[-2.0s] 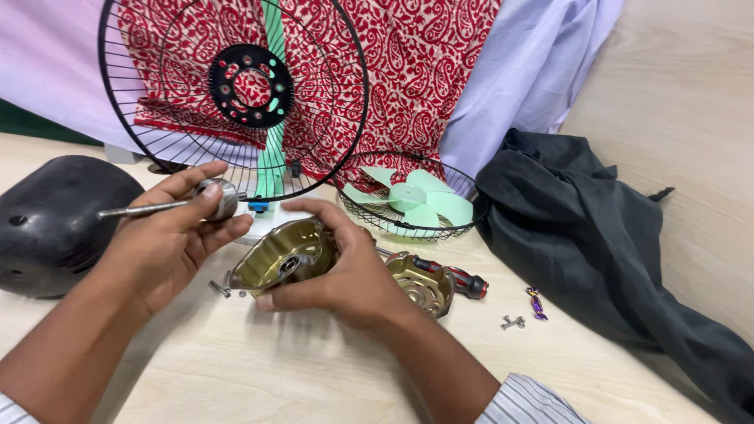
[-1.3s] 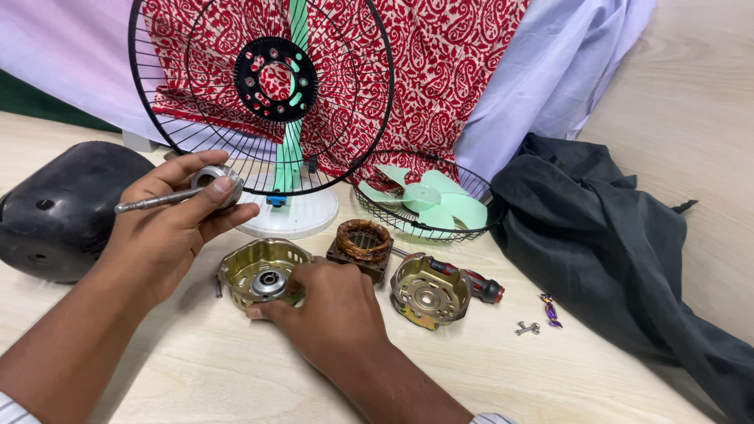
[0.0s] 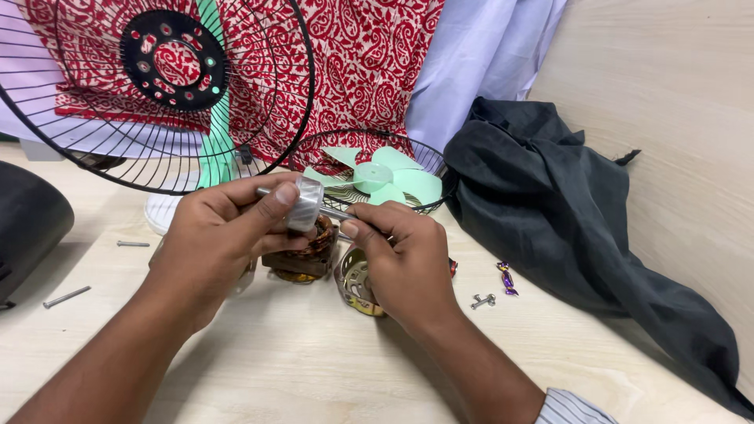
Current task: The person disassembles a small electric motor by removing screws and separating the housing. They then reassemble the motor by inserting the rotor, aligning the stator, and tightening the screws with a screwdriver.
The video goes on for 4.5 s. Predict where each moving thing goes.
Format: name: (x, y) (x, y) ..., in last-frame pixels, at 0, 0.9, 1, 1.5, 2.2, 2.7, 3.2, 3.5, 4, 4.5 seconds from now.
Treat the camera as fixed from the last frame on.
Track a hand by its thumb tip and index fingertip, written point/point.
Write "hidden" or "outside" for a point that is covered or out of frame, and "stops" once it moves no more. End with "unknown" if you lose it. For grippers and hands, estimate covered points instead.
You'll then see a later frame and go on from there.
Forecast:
silver rotor with shaft: (305, 204) (310, 235) (314, 238) (320, 234) (321, 229) (326, 229) (329, 228) (329, 230) stops
black plastic motor cover: (28, 226) (28, 226) (28, 226) (28, 226) outside outside stops
long steel bolt: (133, 244) (133, 244) (133, 244) (133, 244) (133, 244) (134, 239) hidden hidden hidden (143, 272)
long steel bolt: (67, 297) (67, 297) (67, 297) hidden hidden hidden hidden hidden hidden (140, 276)
left hand: (286, 193)/(304, 185) (311, 255)/(310, 211) (318, 265)/(318, 208) (130, 261)/(98, 213) outside (109, 211)/(133, 201) (153, 243)/(135, 219) (156, 248)/(152, 237) (149, 259)/(151, 249) (159, 284)/(153, 258)
right hand: (348, 225)/(345, 209) (344, 249)/(340, 237) (345, 253)/(334, 236) (347, 246)/(344, 236) (348, 242)/(347, 233) (354, 243)/(349, 234) (355, 242)/(350, 232) (353, 243)/(350, 233) stops

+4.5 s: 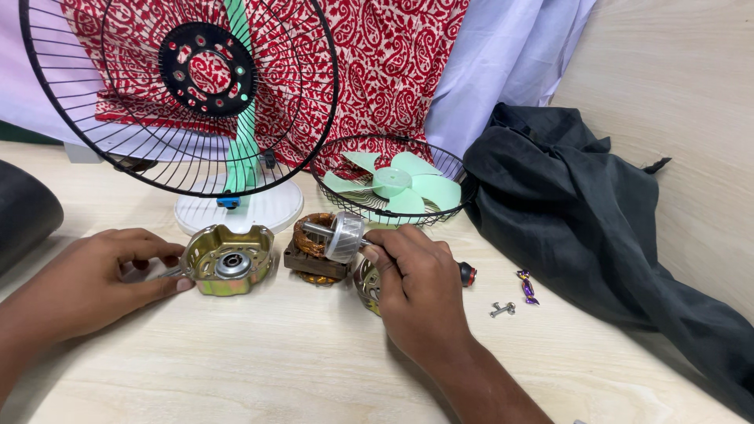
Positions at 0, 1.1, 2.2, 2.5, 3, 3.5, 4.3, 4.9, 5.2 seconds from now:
silver rotor with shaft: (344, 237) (346, 237) (322, 228) (315, 222) (317, 228) (208, 156) (170, 159) (320, 246) (358, 280)
left hand: (185, 282)/(180, 257) (184, 180)/(174, 153) (338, 255)/(337, 201) (325, 254)/(325, 193) (326, 259)/(326, 198) (210, 158)/(223, 156) (168, 157)/(179, 140) (320, 259)/(340, 218) (367, 313)/(381, 264)
right hand: (368, 250)/(365, 240) (372, 249)/(368, 235) (393, 223)/(396, 210) (407, 215)/(393, 226) (394, 227)/(389, 217) (458, 201)/(454, 193) (428, 279)/(436, 270) (479, 240)/(478, 236) (374, 293)/(381, 251)

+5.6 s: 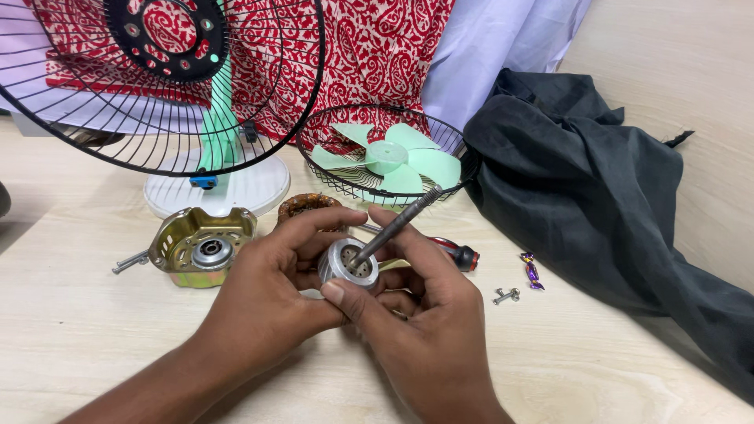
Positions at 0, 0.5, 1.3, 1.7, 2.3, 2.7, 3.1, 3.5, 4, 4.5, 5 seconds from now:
silver rotor with shaft: (351, 265) (350, 262) (308, 240) (255, 251) (247, 261) (240, 265) (226, 273) (226, 271) (203, 260) (201, 260) (210, 266)
brass motor housing with silver bearing: (204, 246) (203, 246) (179, 241) (193, 274) (199, 272) (203, 274) (211, 281) (210, 280) (196, 270) stops
left hand: (361, 306)/(363, 217) (213, 284)/(193, 143) (206, 297)/(155, 149) (225, 332)/(193, 179) (232, 335)/(203, 181) (229, 338)/(205, 187) (226, 353)/(216, 195) (229, 348)/(222, 204) (221, 327)/(206, 195) (212, 321)/(212, 208) (205, 325)/(224, 229)
right hand: (334, 290)/(363, 213) (339, 293)/(373, 234) (308, 252)/(340, 224) (246, 282)/(285, 238) (235, 294)/(272, 244) (229, 295)/(263, 245) (230, 311)/(239, 256) (225, 309)/(244, 252) (231, 300)/(271, 222) (284, 271)/(278, 253) (270, 288)/(275, 273)

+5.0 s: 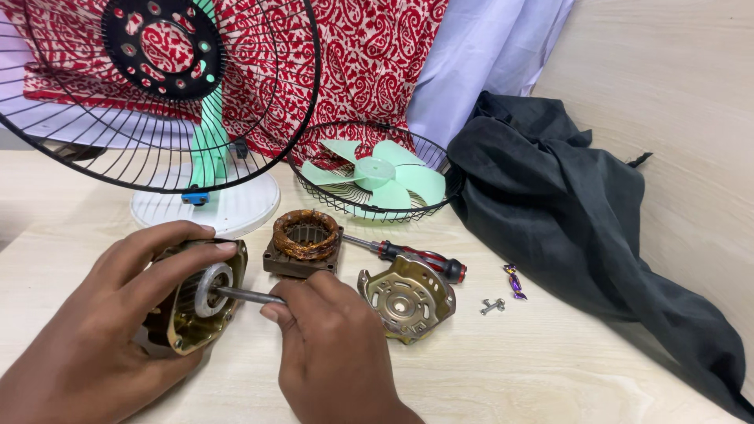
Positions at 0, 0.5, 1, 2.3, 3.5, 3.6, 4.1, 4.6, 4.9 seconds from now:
silver rotor with shaft: (213, 290) (212, 286) (222, 264) (171, 228) (140, 234) (132, 236) (113, 251) (120, 242) (153, 209)
brass motor housing with silver bearing: (198, 296) (200, 294) (208, 261) (157, 233) (129, 240) (121, 243) (106, 257) (116, 250) (147, 218)
brass slotted motor end cover: (405, 299) (405, 299) (405, 299) (405, 299) (407, 296) (408, 298) (411, 280) (395, 209) (385, 181)
left hand: (203, 348)/(225, 252) (207, 341)/(222, 242) (137, 290)/(183, 248) (134, 243)/(176, 233) (106, 257)/(165, 237) (107, 258)/(169, 239) (93, 245)/(162, 233) (55, 209)/(166, 218) (94, 169)/(193, 187)
right hand: (272, 310)/(276, 295) (269, 305)/(281, 313) (285, 288)/(286, 289) (545, 263)/(548, 255) (446, 269)/(467, 290) (437, 279)/(467, 287) (436, 300)/(454, 270) (432, 231)/(434, 235) (408, 199)/(420, 205)

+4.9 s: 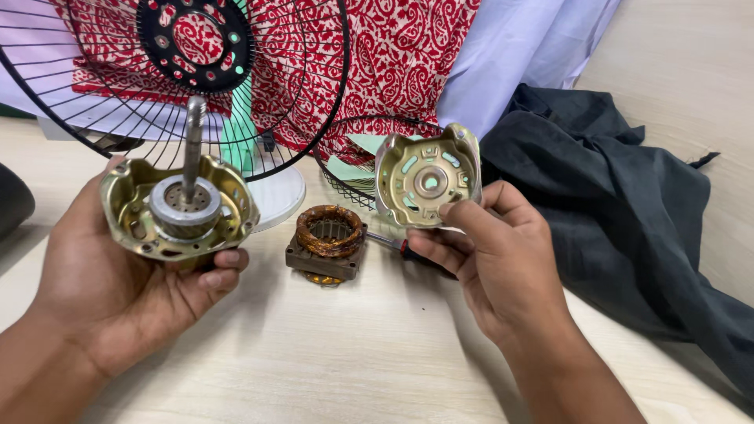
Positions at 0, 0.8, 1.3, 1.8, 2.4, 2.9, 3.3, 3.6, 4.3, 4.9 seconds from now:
silver rotor with shaft: (186, 204) (213, 210) (197, 211) (211, 219) (213, 216) (222, 217) (227, 215) (221, 206) (232, 220) (287, 225)
brass motor housing with silver bearing: (180, 212) (212, 217) (199, 216) (214, 226) (218, 224) (222, 223) (227, 219) (218, 212) (228, 230) (240, 231)
brass slotted motor end cover: (429, 179) (411, 268) (418, 301) (420, 295) (452, 262) stops
copper-wound stator: (326, 243) (326, 243) (326, 243) (326, 243) (326, 243) (329, 243) (323, 244) (318, 209) (328, 184) (307, 216)
left hand: (130, 162)/(226, 181) (163, 159)/(245, 184) (165, 187)/(222, 185) (180, 204)/(232, 205) (185, 204)/(242, 218) (198, 200)/(235, 207) (207, 199)/(240, 201) (219, 204)/(237, 211) (232, 225)/(243, 235) (206, 184)/(284, 228)
right hand: (451, 198)/(463, 205) (424, 229)/(405, 234) (418, 264)/(436, 278) (439, 267)/(452, 260) (442, 241)/(463, 222) (321, 292)/(333, 208) (321, 294)/(319, 199) (310, 251)/(320, 169) (303, 250)/(367, 131) (289, 272)/(329, 153)

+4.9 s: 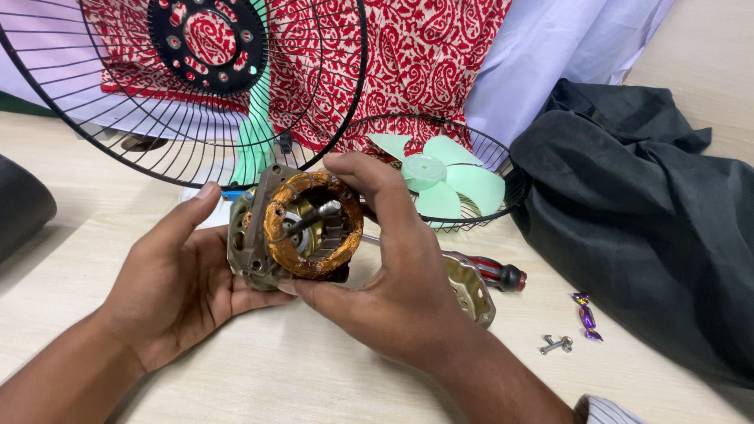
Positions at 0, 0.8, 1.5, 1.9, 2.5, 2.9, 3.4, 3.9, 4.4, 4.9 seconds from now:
silver rotor with shaft: (295, 231) (298, 239) (286, 233) (282, 230) (279, 231) (276, 231) (275, 233) (277, 239) (289, 231) (289, 235)
brass motor housing with silver bearing: (245, 236) (252, 236) (266, 281) (276, 278) (274, 281) (271, 283) (272, 282) (273, 281) (280, 275) (287, 278)
copper-wound stator: (305, 227) (298, 239) (284, 232) (279, 229) (276, 229) (274, 230) (274, 234) (275, 237) (284, 234) (286, 236)
left hand: (211, 186)/(292, 233) (260, 225)/(309, 236) (245, 218)/(297, 218) (229, 210)/(295, 207) (225, 216)/(295, 210) (226, 221)/(293, 220) (237, 234)/(290, 217) (239, 232)/(297, 228) (253, 211)/(295, 232) (247, 221)/(286, 230)
right hand: (288, 286)/(332, 158) (290, 297)/(314, 178) (294, 291)/(340, 161) (307, 285)/(341, 162) (309, 288)/(337, 167) (310, 286)/(337, 172) (305, 289)/(332, 175) (329, 258)/(335, 211) stops

